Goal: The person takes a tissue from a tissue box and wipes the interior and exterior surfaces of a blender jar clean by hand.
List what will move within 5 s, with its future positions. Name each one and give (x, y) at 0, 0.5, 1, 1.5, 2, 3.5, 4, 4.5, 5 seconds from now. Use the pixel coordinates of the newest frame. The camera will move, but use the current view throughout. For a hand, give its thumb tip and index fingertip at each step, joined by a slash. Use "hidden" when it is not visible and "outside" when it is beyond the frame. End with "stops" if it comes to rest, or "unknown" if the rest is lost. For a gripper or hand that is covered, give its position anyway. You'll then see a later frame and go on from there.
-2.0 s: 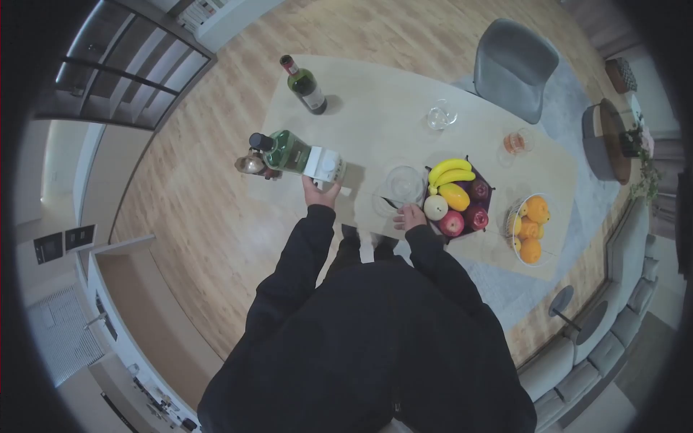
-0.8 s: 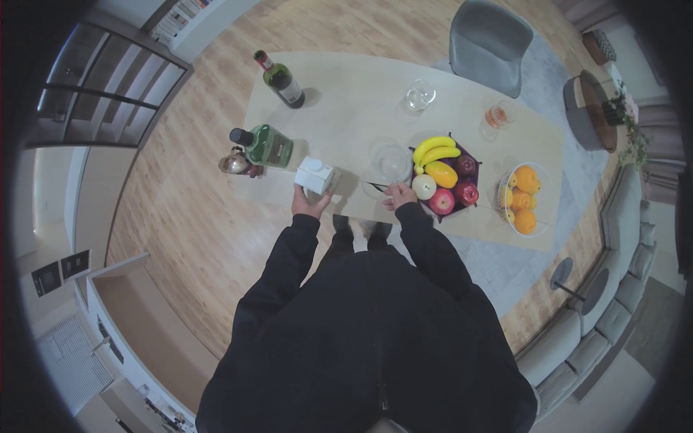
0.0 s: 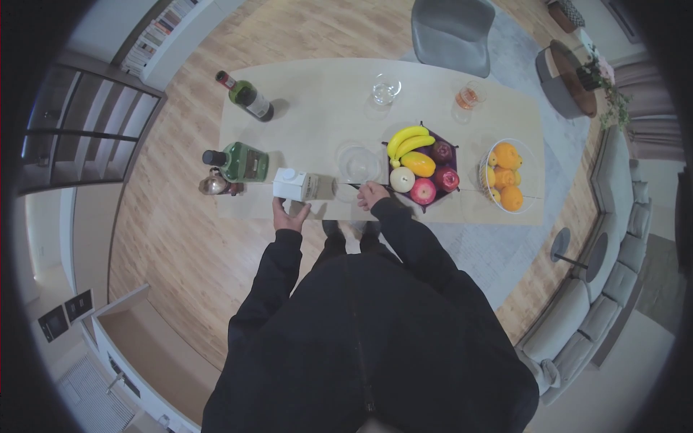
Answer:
small black knife: (358, 186) (362, 184) (364, 185) (375, 183) stops
left hand: (307, 204)/(283, 193) (287, 240)/(267, 232) (282, 264)/(280, 265) (304, 289)/(304, 294) (355, 327)/(358, 330) (345, 373)/(350, 372) (336, 377)/(344, 376) (282, 368)/(293, 370) (241, 350)/(243, 350)
right hand: (362, 185)/(359, 193) (367, 170)/(368, 167) (363, 168)/(364, 166) (358, 229)/(380, 228) (350, 257)/(361, 246) (332, 312)/(344, 311) (339, 280)/(343, 278) (256, 278)/(260, 276) (267, 289)/(278, 288)

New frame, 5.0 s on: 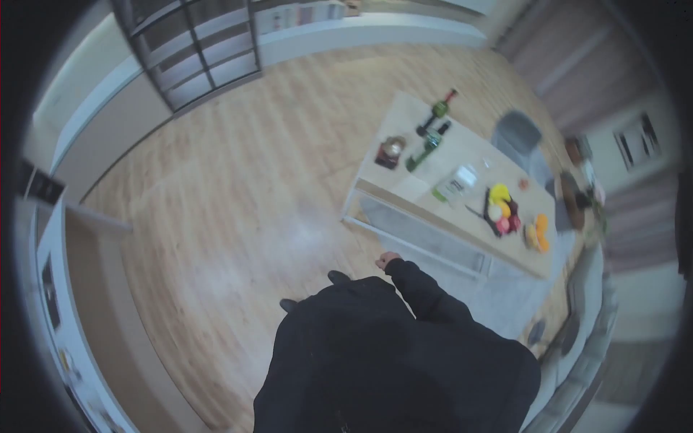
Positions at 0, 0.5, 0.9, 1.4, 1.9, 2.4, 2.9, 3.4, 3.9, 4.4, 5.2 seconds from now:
yellow tissue pack: (59, 342) (59, 342) (59, 342) (59, 342) (59, 342) (59, 342) (59, 342) (59, 342) (59, 342) (56, 341) (61, 314)
white tissue: hidden hidden hidden hidden hidden hidden (64, 345) (64, 345) (64, 345) (57, 343) (61, 326)
left hand: (281, 328)/(279, 331) (230, 290)/(230, 291) (240, 322)/(240, 323) (243, 361)/(246, 363) (165, 319)/(179, 323) (154, 333)/(160, 330) (138, 341)/(141, 342) (158, 361)/(165, 362) (134, 344)/(141, 342) (128, 337)/(134, 332) (73, 358)/(74, 360)
right hand: (376, 263)/(382, 268) (372, 334)/(371, 334) (349, 299)/(354, 303) (339, 193)/(344, 197) (205, 195)/(209, 196) (166, 226)/(169, 227) (140, 250)/(141, 251) (66, 279)/(70, 280) (50, 329)/(49, 327) (53, 336)/(54, 332) (56, 316)/(59, 314)

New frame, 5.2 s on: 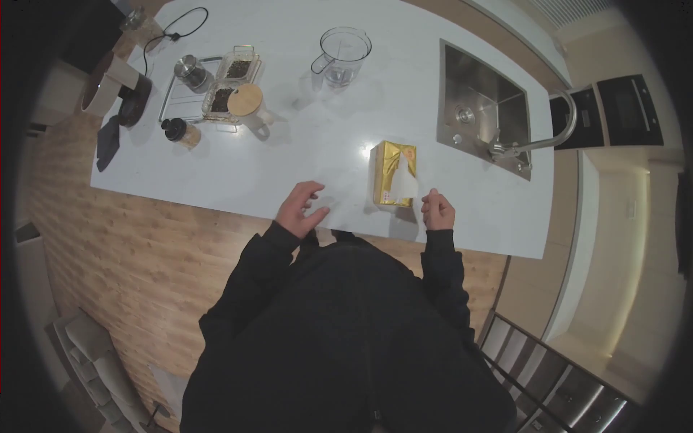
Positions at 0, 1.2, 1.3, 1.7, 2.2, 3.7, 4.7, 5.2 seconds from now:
yellow tissue pack: (394, 173) (394, 173) (394, 173) (394, 173) (394, 173) (394, 173) (394, 173) (449, 186)
white tissue: (405, 179) (387, 156) (373, 175) (322, 159) (278, 140) (243, 144) (286, 155) (363, 140)
left hand: (319, 208)/(317, 192) (361, 146)/(408, 156) (365, 153)/(396, 150) (298, 150)/(331, 141) (272, 158)/(266, 139) (272, 161)/(243, 143) (306, 188)/(288, 154) (383, 177)/(371, 140)
right hand: (432, 192)/(424, 206) (402, 204)/(402, 191) (384, 195)/(395, 152) (333, 244)/(320, 206) (363, 223)/(354, 204) (393, 229)/(387, 222) (415, 220)/(428, 209) (436, 207)/(462, 189)

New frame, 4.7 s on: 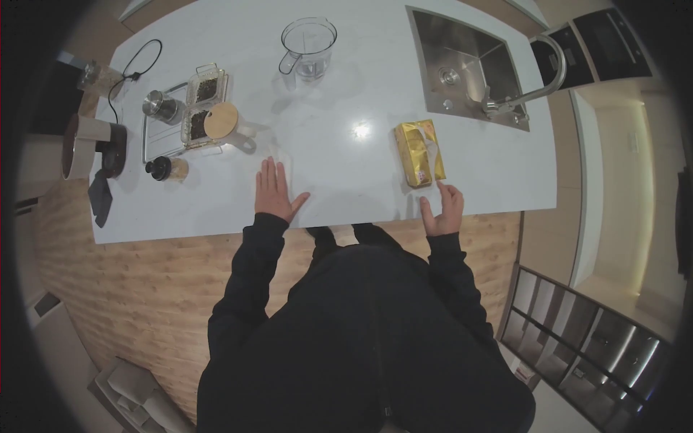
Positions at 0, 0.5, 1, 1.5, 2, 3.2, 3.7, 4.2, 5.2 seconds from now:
yellow tissue pack: (419, 153) (443, 154) (486, 177) (483, 179) (478, 171) (443, 157) (438, 148) stops
white tissue: (277, 162) (357, 128) (435, 187) (360, 91) (372, 178) (267, 198) (256, 194) (342, 188) (375, 205)
left hand: (306, 191)/(278, 162) (381, 161)/(359, 127) (440, 229)/(442, 191) (384, 123)/(354, 97) (397, 225)/(390, 184) (310, 220)/(282, 192) (275, 207)/(250, 194) (358, 212)/(352, 190) (365, 194)/(365, 180)
right hand: (423, 199)/(433, 185) (441, 180)/(463, 156) (481, 198)/(500, 184) (480, 198)/(501, 186) (473, 193)/(495, 182) (440, 183)/(462, 164) (433, 185)/(465, 153) (455, 195)/(481, 167) (379, 231)/(368, 209)

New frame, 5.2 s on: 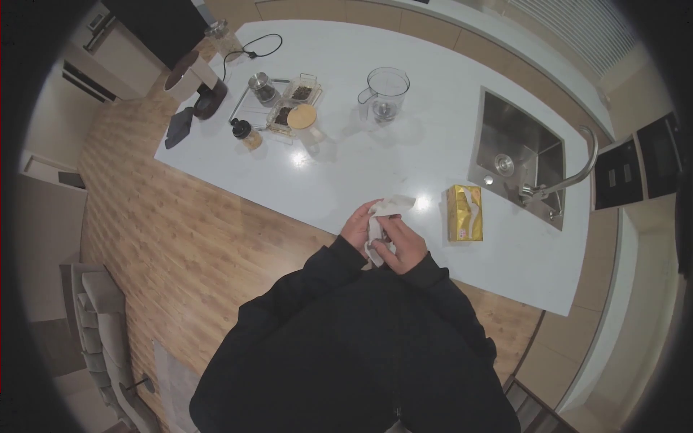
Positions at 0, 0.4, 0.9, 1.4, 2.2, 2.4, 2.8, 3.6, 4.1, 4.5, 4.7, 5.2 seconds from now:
white tissue: (384, 219) (385, 216) (356, 212) (419, 209) (447, 193) (457, 186) (393, 151) (424, 179) (383, 167) (399, 168) (407, 180) (379, 188)
clear blender jar: (387, 94) (387, 94) (387, 94) (387, 94) (398, 124) (398, 133) (394, 126) (393, 148) (405, 162) (388, 183) (384, 173) (389, 164)
left hand: (379, 205)/(386, 199) (370, 205)/(389, 211) (336, 192)/(369, 200) (357, 117)/(347, 112) (380, 138)/(374, 141) (375, 150)/(363, 143) (371, 156)/(351, 146) (369, 164)/(353, 160) (369, 181)/(355, 176) (371, 197)/(352, 188) stops
right hand: (378, 238)/(377, 218) (379, 228)/(381, 208) (354, 219)/(354, 211) (425, 209)/(426, 203) (440, 196)/(449, 192) (452, 186)/(461, 179) (419, 170)/(405, 149) (431, 185)/(423, 165) (385, 176)/(389, 166) (400, 156)/(408, 164) (417, 170)/(419, 172) (376, 185)/(380, 187)

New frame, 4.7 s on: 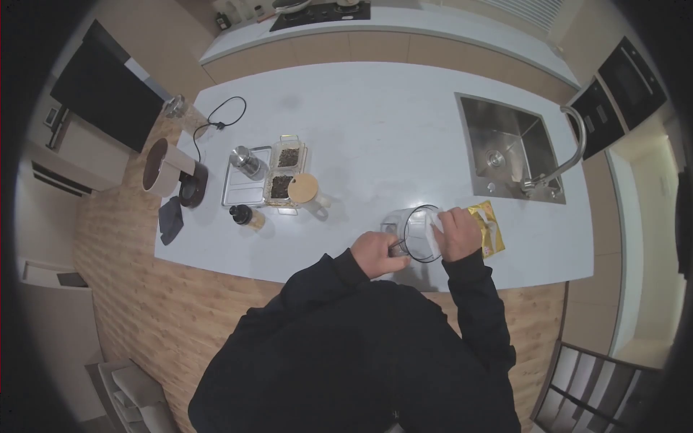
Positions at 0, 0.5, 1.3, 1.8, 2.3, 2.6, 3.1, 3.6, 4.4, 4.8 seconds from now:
white tissue: (434, 231) (413, 249) (440, 222) (442, 240) (447, 240) (447, 239) (419, 242) (400, 237) (428, 227) (406, 217)
clear blender jar: (412, 232) (413, 221) (385, 211) (387, 173) (388, 172) (388, 173) (387, 172) (387, 172) (412, 176) (436, 186)
left hand: (407, 258)/(385, 255) (407, 255)/(385, 255) (385, 241)/(369, 243) (383, 201)/(379, 211) (384, 195)/(381, 203) (385, 197)/(378, 204) (407, 229)/(409, 237) (404, 240)/(407, 245) (375, 198)/(374, 193) (394, 214)/(393, 203)
right hand: (439, 217)/(443, 220) (412, 249)/(414, 247) (439, 220)/(441, 223) (434, 241)/(444, 233) (454, 229)/(451, 228) (452, 226)/(449, 227) (422, 234)/(424, 226) (403, 250)/(404, 231) (427, 229)/(427, 226) (420, 227)/(416, 211)

